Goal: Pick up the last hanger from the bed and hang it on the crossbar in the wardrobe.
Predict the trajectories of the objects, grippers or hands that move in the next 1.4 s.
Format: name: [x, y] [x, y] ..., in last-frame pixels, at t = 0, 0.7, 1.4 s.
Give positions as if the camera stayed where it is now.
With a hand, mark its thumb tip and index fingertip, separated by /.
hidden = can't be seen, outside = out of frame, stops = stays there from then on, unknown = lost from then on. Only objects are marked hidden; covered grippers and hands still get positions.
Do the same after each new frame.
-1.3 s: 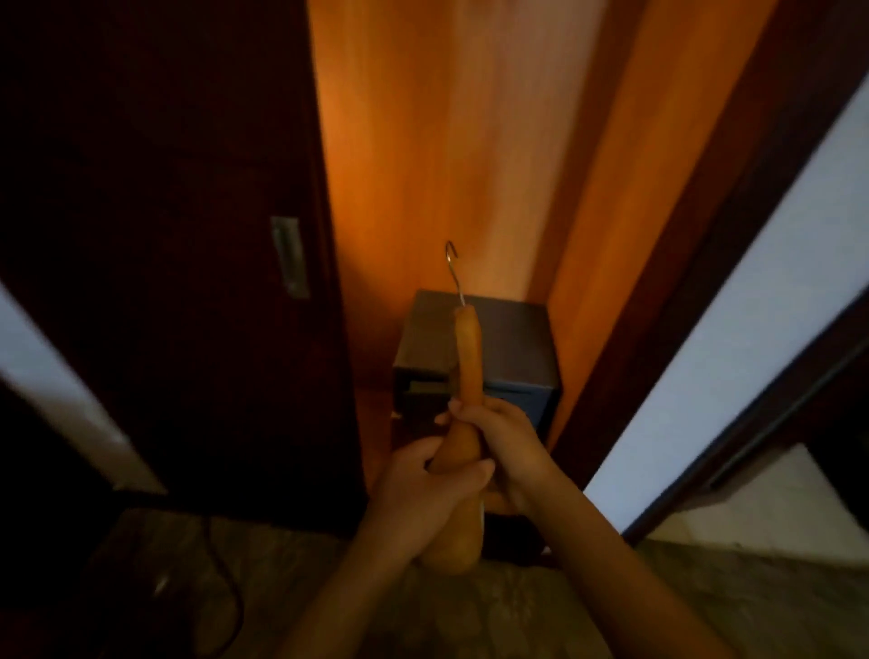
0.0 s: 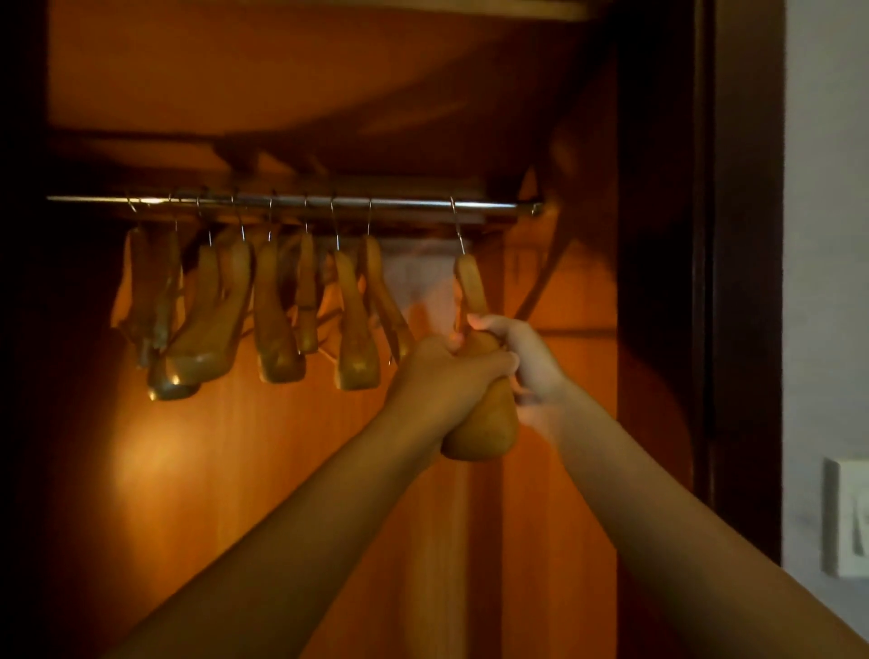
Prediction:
wooden clothes hanger: [478, 351] [432, 311] [429, 313]
left hand: [515, 359]/[489, 358] [457, 299]/[443, 303] [435, 300]/[440, 313]
right hand: [462, 319]/[445, 326] [419, 288]/[414, 298] [420, 296]/[408, 302]

